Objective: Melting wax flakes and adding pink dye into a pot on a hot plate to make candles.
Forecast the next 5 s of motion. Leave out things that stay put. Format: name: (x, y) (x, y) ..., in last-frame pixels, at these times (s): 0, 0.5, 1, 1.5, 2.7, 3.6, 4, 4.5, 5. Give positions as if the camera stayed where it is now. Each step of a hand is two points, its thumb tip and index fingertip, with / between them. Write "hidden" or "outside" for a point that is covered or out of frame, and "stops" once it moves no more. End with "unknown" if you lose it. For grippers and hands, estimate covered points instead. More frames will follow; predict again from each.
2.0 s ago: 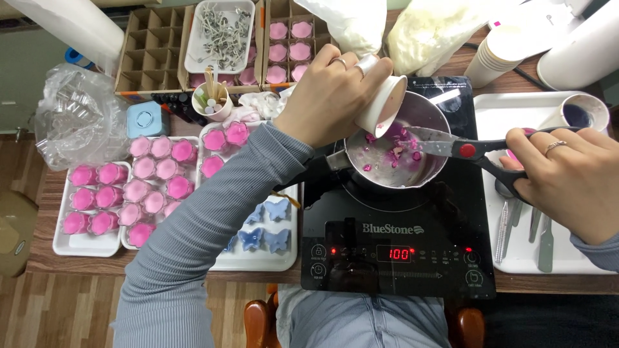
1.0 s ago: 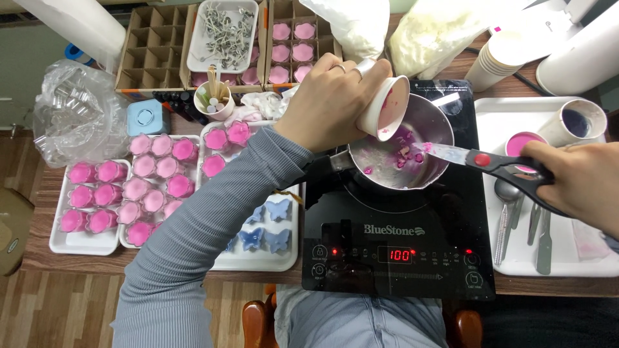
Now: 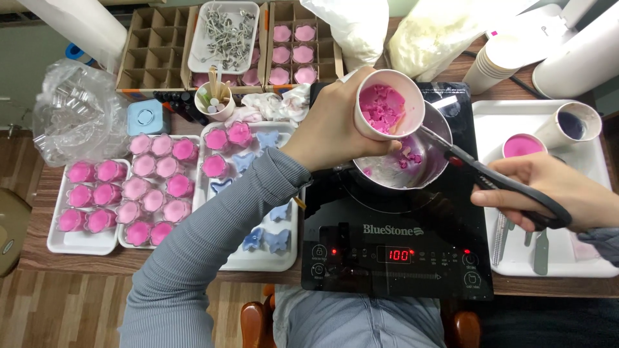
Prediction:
paper cup of pink wax shavings: (389, 106) (383, 103) (391, 115) (397, 140) (494, 167) (552, 192) (549, 193) (547, 187) (535, 176)
black-handled scissors with red pivot: (474, 169) (463, 176) (465, 182) (457, 167) (501, 193) (593, 211) (587, 206) (582, 204) (582, 204)
left hand: (399, 153)/(388, 87) (397, 146)/(384, 80) (406, 159)/(393, 91) (422, 177)/(386, 118) (511, 199)/(486, 126) (560, 227)/(549, 170) (556, 228)/(547, 172) (562, 217)/(545, 164) (546, 206)/(531, 149)
right hand: (470, 196)/(484, 198) (460, 200)/(465, 207) (473, 210)/(465, 191) (468, 200)/(455, 187) (473, 225)/(470, 195) (556, 227)/(594, 215) (554, 227)/(584, 210) (543, 223)/(554, 221) (497, 209)/(505, 214)

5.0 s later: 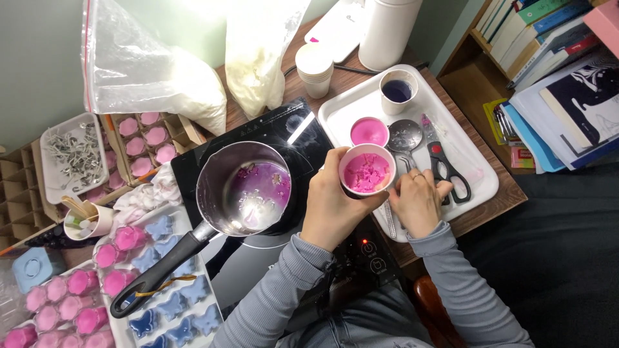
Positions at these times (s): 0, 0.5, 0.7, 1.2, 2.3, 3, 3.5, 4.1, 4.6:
paper cup of pink wax shavings: (367, 171) (369, 174) (367, 176) (247, 183) (218, 181) (234, 172) (231, 165) (240, 167) (227, 160)
metal spoon: (407, 162) (413, 163) (429, 151) (329, 168) (272, 164) (273, 155) (272, 164) (290, 164) (295, 154)
left hand: (386, 192)/(353, 151) (387, 196)/(357, 153) (384, 198)/(355, 154) (277, 197)/(224, 155) (223, 187)/(214, 157) (232, 167)/(227, 155) (221, 161)/(225, 140) (238, 143)/(234, 141) (217, 148)/(218, 130)
right hand: (392, 188)/(401, 190) (417, 184)/(421, 184) (448, 186)/(447, 181) (358, 196)/(351, 181) (291, 171)/(277, 164) (286, 161)/(271, 154) (287, 173)/(266, 167) (298, 172)/(289, 166) (302, 167)/(289, 158)

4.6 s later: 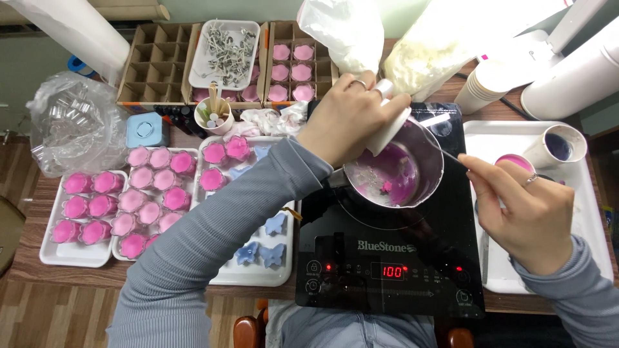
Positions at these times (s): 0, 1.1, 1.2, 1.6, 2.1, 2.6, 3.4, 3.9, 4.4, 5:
paper cup of pink wax shavings: (386, 128) (374, 134) (375, 133) (384, 129) (375, 139) (380, 131) (377, 129) (376, 138) (378, 141) (382, 142)
metal spoon: (449, 156) (419, 131) (421, 131) (426, 132) (411, 139) (420, 134) (416, 138) (416, 139) stops
left hand: (382, 112)/(400, 97) (366, 169)/(393, 111) (366, 168)/(395, 111) (384, 151)/(402, 99) (372, 166)/(388, 123) (382, 164)/(397, 110) (388, 155)/(389, 109) (364, 152)/(377, 116) (370, 123)/(374, 113) (378, 123)/(385, 115)
right hand: (469, 173)/(463, 158) (458, 144)/(432, 133) (451, 150)/(433, 134) (442, 148)/(430, 136) (438, 154)/(421, 137) (438, 149)/(428, 134) (436, 153)/(425, 137) (447, 160)/(426, 138) stops

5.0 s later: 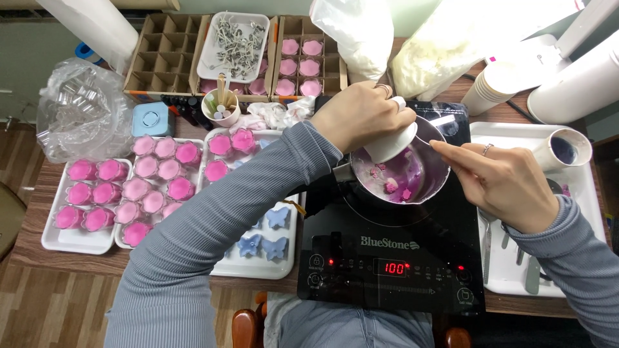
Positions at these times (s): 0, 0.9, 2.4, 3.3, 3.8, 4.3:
paper cup of pink wax shavings: (390, 140) (392, 136) (387, 134) (390, 133) (391, 123) (388, 139)
metal spoon: (425, 142) (429, 146) (423, 149) (429, 157) (427, 143) (423, 152)
left hand: (386, 121)/(394, 113) (393, 115)/(398, 105) (375, 158)/(391, 115) (384, 111)/(385, 105) (386, 133)/(396, 97) (372, 148)/(395, 115)
right hand: (453, 164)/(434, 142) (448, 164)/(439, 146) (444, 170)/(432, 147) (443, 169)/(436, 156) (461, 172)/(439, 144) (465, 176)/(435, 146)

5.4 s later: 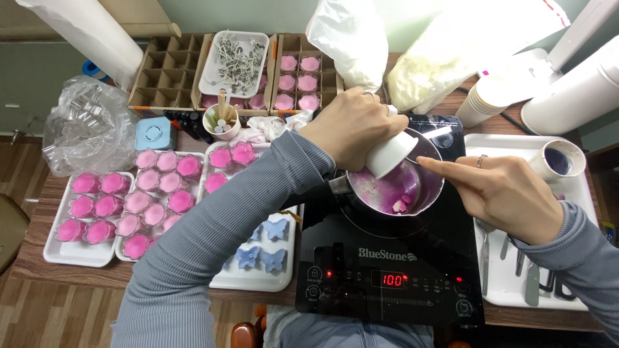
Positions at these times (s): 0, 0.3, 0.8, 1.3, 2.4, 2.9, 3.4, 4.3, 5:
paper cup of pink wax shavings: (390, 153) (391, 151) (389, 152) (389, 141) (390, 148) (391, 148) (383, 140) (380, 129) (381, 140)
metal spoon: (415, 162) (414, 160) (411, 160) (408, 157) (408, 161) (420, 168) (427, 172) (458, 152) (425, 152)
left hand: (366, 141)/(379, 131) (365, 139)/(380, 127) (363, 150)/(383, 135) (364, 146)/(383, 121) (370, 129)/(377, 125) (390, 123)/(384, 121) (372, 117)/(378, 106) (386, 157)/(388, 104) (390, 167)/(395, 117)
right hand: (451, 178)/(420, 156) (454, 176)/(421, 156) (448, 177)/(415, 155) (439, 174)/(415, 154) (433, 176)/(411, 158) (434, 180)/(416, 169) (448, 192)/(431, 178) (501, 180)/(482, 158) (476, 188)/(443, 154)

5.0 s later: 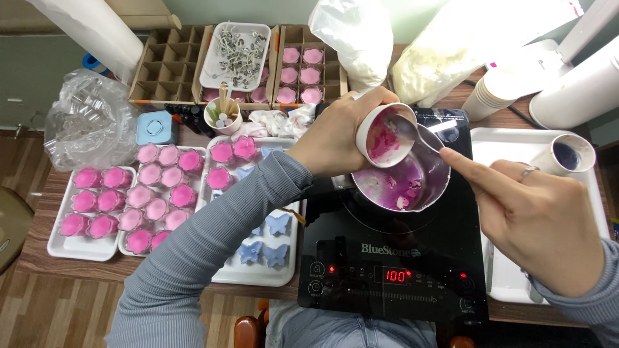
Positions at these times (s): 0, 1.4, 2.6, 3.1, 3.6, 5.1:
paper cup of pink wax shavings: (386, 134) (385, 153) (397, 113) (400, 108) (397, 127) (395, 126)
metal spoon: (430, 147) (410, 149) (427, 133) (426, 123) (424, 131) (437, 131)
left hand: (394, 162)/(401, 110) (371, 170)/(400, 142) (401, 132)/(396, 87) (402, 134)/(396, 80) (403, 155)/(406, 102) (394, 153)/(399, 98)
right hand: (483, 184)/(449, 149) (458, 155)/(422, 145) (448, 151)/(432, 131) (449, 134)/(437, 119) (445, 139)/(432, 129) (450, 144)/(446, 133)

